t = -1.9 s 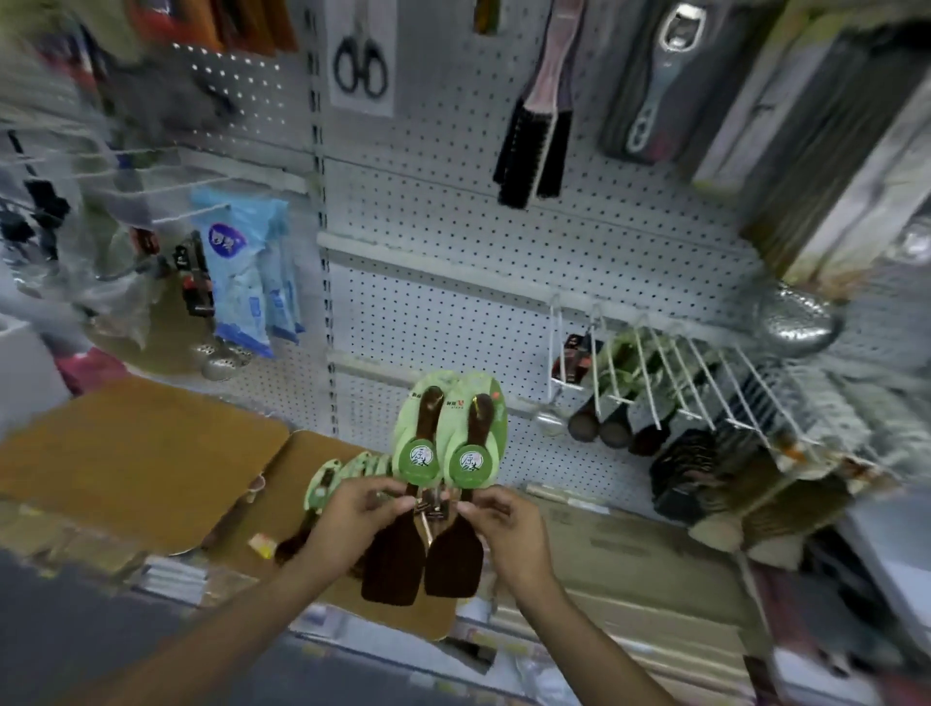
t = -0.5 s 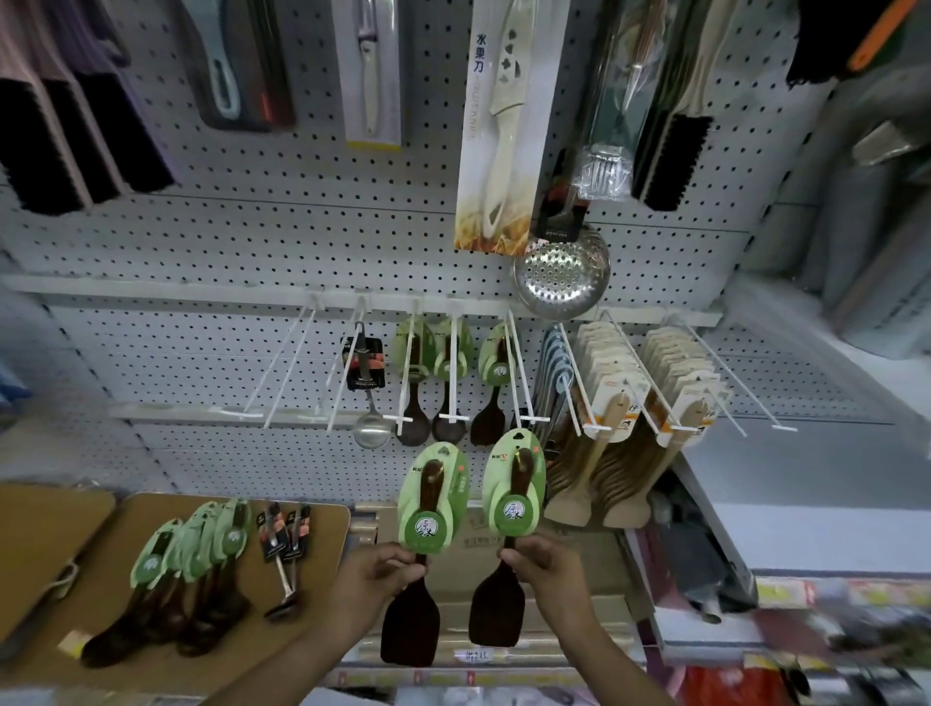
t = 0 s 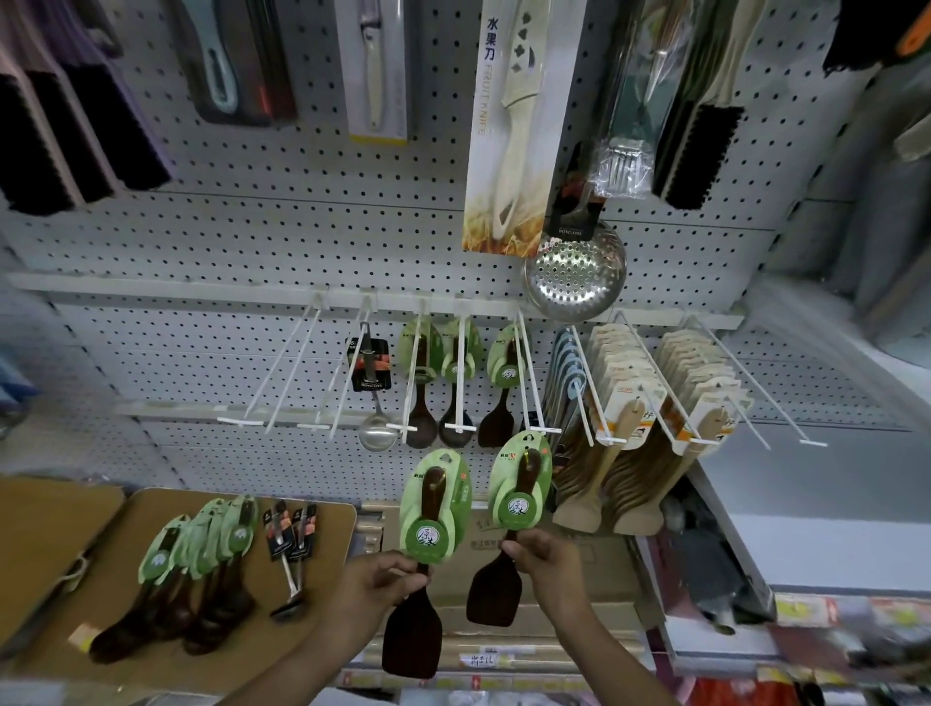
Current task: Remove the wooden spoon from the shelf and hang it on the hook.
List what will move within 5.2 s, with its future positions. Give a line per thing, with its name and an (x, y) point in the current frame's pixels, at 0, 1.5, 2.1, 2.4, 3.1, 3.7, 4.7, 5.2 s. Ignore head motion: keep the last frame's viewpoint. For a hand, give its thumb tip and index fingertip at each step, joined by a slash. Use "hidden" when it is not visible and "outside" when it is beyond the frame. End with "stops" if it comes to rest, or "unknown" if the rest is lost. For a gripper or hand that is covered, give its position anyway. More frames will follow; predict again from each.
dark wooden spatula with green card: (514, 525) (505, 395) (505, 388) (505, 388) (505, 388) (505, 388) hidden hidden
dark wooden spatula with green card: (425, 556) (428, 562) (495, 538) (522, 560) (506, 544) (509, 539) (504, 427) (505, 409)
left hand: (421, 587)/(423, 586) (444, 587)/(430, 579) (493, 565)/(493, 563) (520, 590)/(527, 588) (502, 593)/(505, 605) (500, 579)/(503, 594) (493, 470)/(493, 467) unknown
right hand: (506, 554)/(507, 550) (493, 424)/(499, 434) (503, 568)/(493, 546) (520, 583)/(520, 562) (506, 558)/(500, 543) (504, 547)/(502, 534) unknown

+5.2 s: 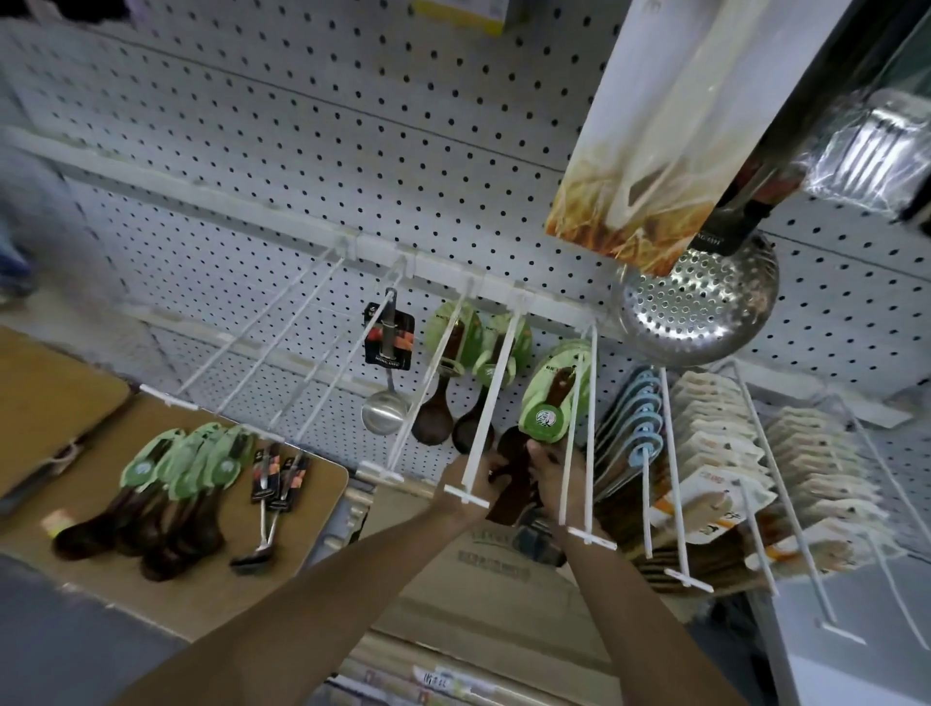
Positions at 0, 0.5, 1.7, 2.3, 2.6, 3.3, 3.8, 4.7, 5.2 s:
dark wooden spatula with green card: (538, 435) (545, 415) stops
dark wooden spoon with green card: (163, 486) (163, 486) (163, 486) (163, 486) (163, 486) (163, 486) (157, 489) (144, 491) (92, 484)
dark wooden spoon with green card: (130, 486) (130, 486) (130, 486) (130, 486) (130, 486) (130, 486) (130, 486) (85, 496) outside

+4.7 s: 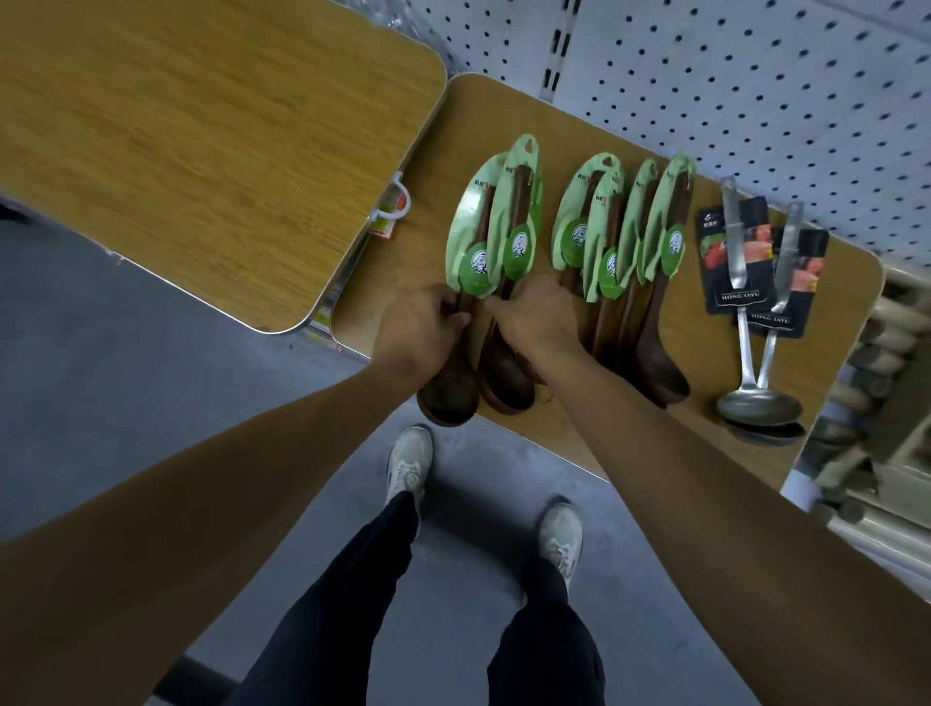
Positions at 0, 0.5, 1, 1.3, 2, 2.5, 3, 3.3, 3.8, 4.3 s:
dark wooden spoon with green card: (511, 274) (505, 279) (831, 504) hidden hidden hidden hidden hidden hidden hidden
dark wooden spoon with green card: (470, 288) (400, 290) (525, 423) hidden hidden hidden hidden hidden hidden hidden
left hand: (463, 313)/(458, 310) (403, 328)/(409, 324) (504, 456)/(559, 475) unknown
right hand: (484, 294)/(505, 307) (462, 332)/(489, 347) (672, 543)/(744, 551) unknown

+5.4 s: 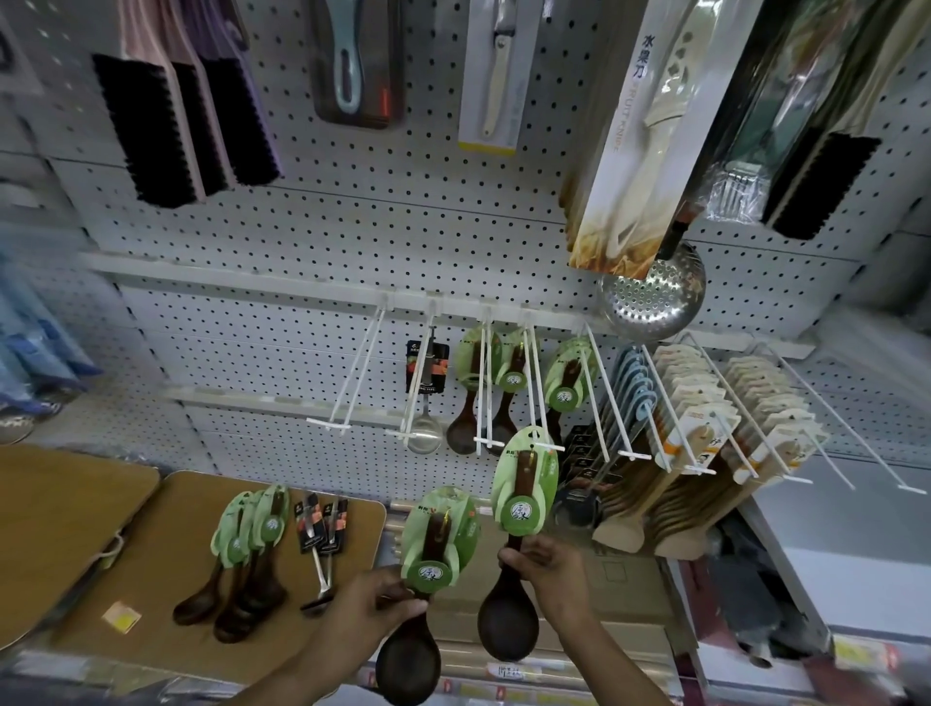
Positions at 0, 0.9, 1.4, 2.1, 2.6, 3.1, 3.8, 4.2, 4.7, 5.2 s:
dark wooden spoon with green card: (516, 537) (515, 426) (512, 410) (510, 395) stops
dark wooden spoon with green card: (423, 592) (420, 595) (412, 589) (434, 544) (472, 544) (472, 583) (461, 568) (464, 548) (463, 546) (461, 515)
left hand: (430, 603)/(435, 587) (426, 601)/(425, 588) (429, 629)/(425, 596) (438, 567)/(440, 556) (487, 566)/(479, 566) (473, 612)/(480, 598) (468, 597)/(476, 582) (467, 584)/(473, 583) (456, 594)/(466, 584) (456, 564)/(461, 553)
right hand: (500, 561)/(509, 557) (504, 456)/(512, 450) (499, 428)/(503, 431) (490, 495)/(484, 487) (473, 559)/(480, 546) (473, 602)/(477, 586) (454, 582)/(461, 565) (457, 564)/(464, 556) (459, 565)/(462, 553) (460, 530)/(463, 519)

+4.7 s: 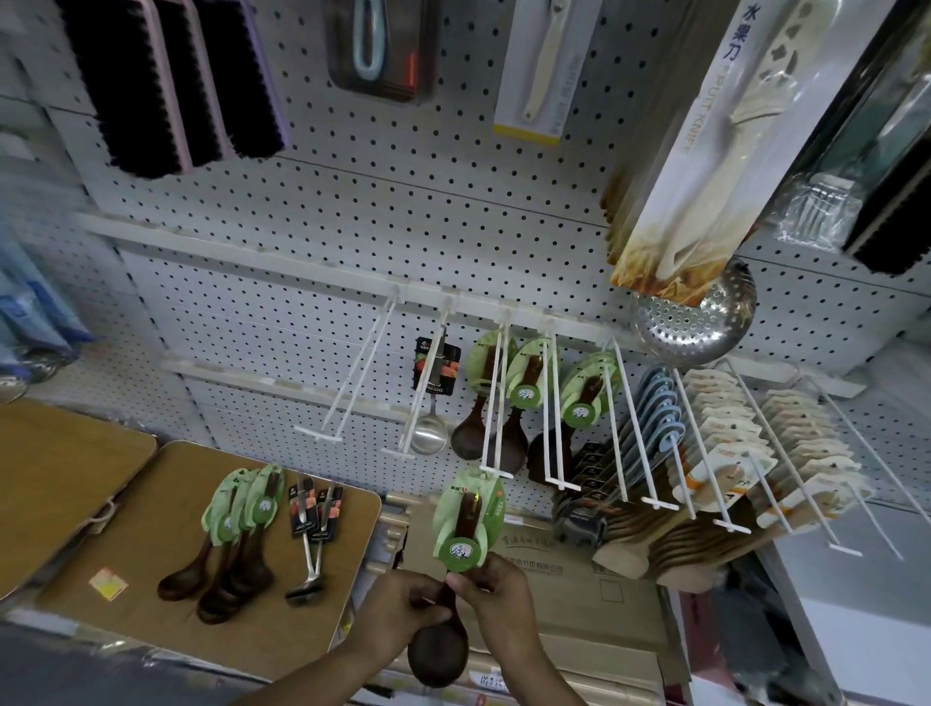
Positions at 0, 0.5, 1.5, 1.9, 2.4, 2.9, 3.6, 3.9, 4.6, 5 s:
dark wooden spoon with green card: (457, 572) (458, 537) (479, 424) (479, 419) (478, 405) stops
dark wooden spoon with green card: (208, 537) (208, 537) (208, 537) (208, 537) (208, 537) (208, 537) (208, 537) (208, 537) (206, 533) (171, 543)
left hand: (444, 619)/(456, 612) (447, 584)/(454, 574) (469, 456)/(466, 467) (460, 458)/(461, 450) (409, 495)/(415, 459) (291, 571)/(296, 526) (156, 600)/(167, 575) (177, 571)/(187, 551) (205, 551)/(200, 542) (166, 563)/(167, 557)
right hand: (450, 587)/(455, 575) (455, 548)/(460, 537) (471, 434)/(480, 434) (482, 437)/(488, 438) (466, 497)/(469, 472) (360, 547)/(356, 511) (232, 584)/(237, 562) (235, 560)/(245, 545) (251, 537)/(258, 536) (245, 536)/(252, 537)

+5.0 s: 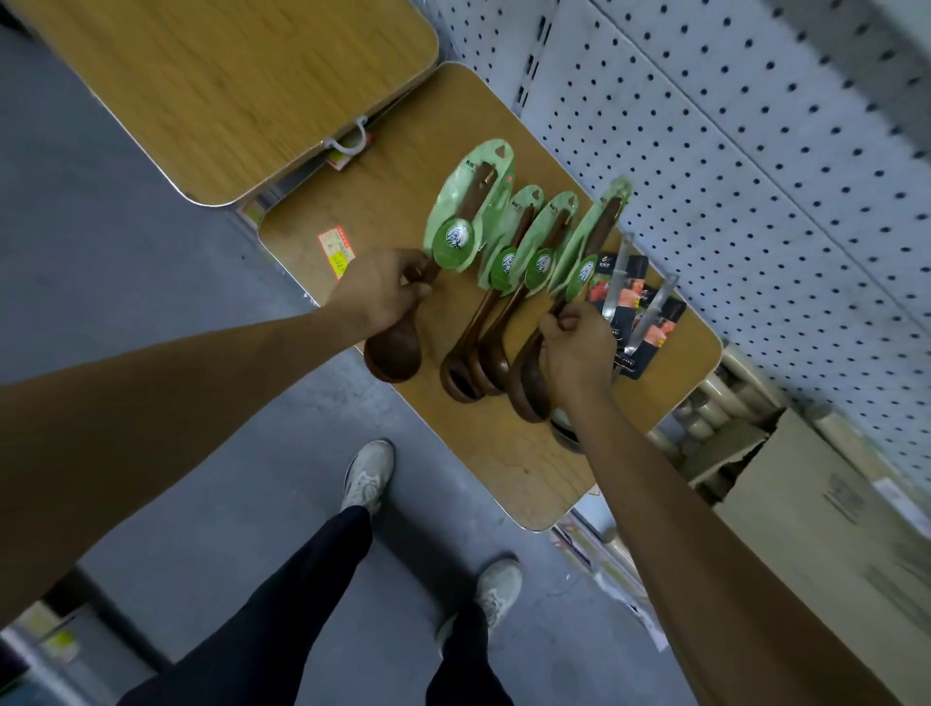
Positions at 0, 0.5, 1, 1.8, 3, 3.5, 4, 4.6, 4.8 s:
dark wooden spoon with green card: (439, 259) (444, 338) outside hidden hidden hidden hidden outside outside
dark wooden spoon with green card: (570, 294) (622, 362) outside hidden hidden hidden hidden hidden hidden
left hand: (426, 287)/(426, 276) (424, 376)/(426, 362) outside unknown
right hand: (545, 316)/(550, 321) (569, 386)/(589, 416) outside unknown

